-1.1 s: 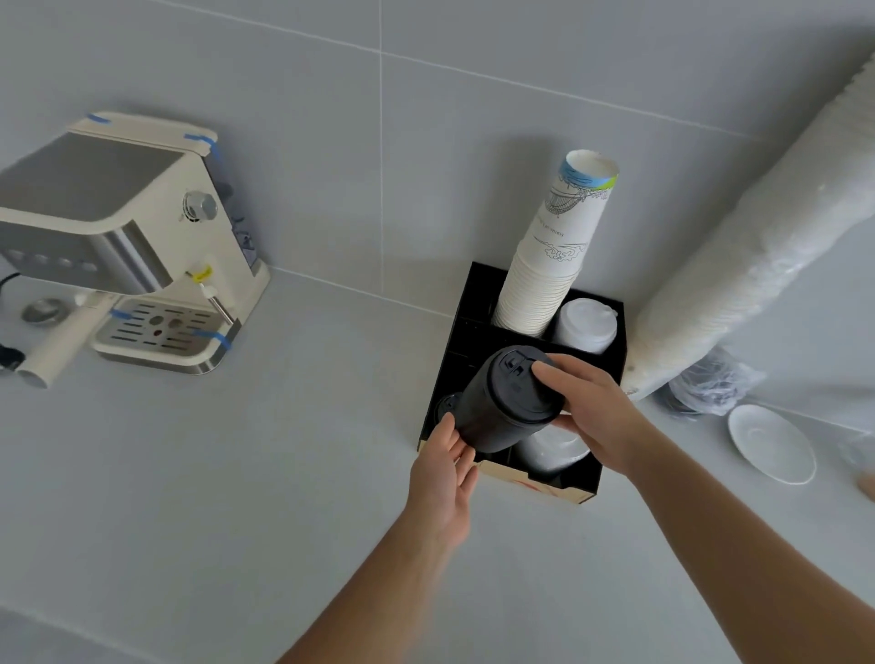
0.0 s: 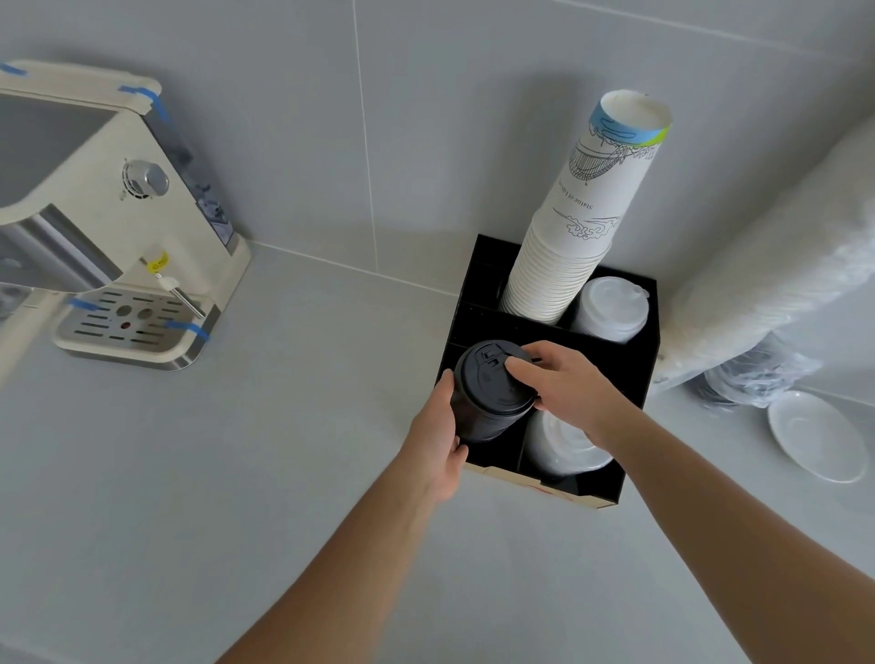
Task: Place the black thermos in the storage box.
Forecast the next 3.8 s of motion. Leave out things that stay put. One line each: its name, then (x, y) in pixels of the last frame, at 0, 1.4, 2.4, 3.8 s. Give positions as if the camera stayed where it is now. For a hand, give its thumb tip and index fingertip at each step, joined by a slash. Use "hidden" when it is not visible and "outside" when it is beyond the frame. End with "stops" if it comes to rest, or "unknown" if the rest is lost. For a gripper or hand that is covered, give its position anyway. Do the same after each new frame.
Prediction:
black thermos-like stack of cup lids: (491, 390) (511, 394) stops
left hand: (458, 369)/(465, 385) (511, 467)/(518, 475) (590, 430)/(563, 445) (590, 329)/(590, 312)
right hand: (507, 357)/(502, 359) (607, 382)/(599, 366) (624, 447)/(623, 424) (625, 347)/(633, 310)

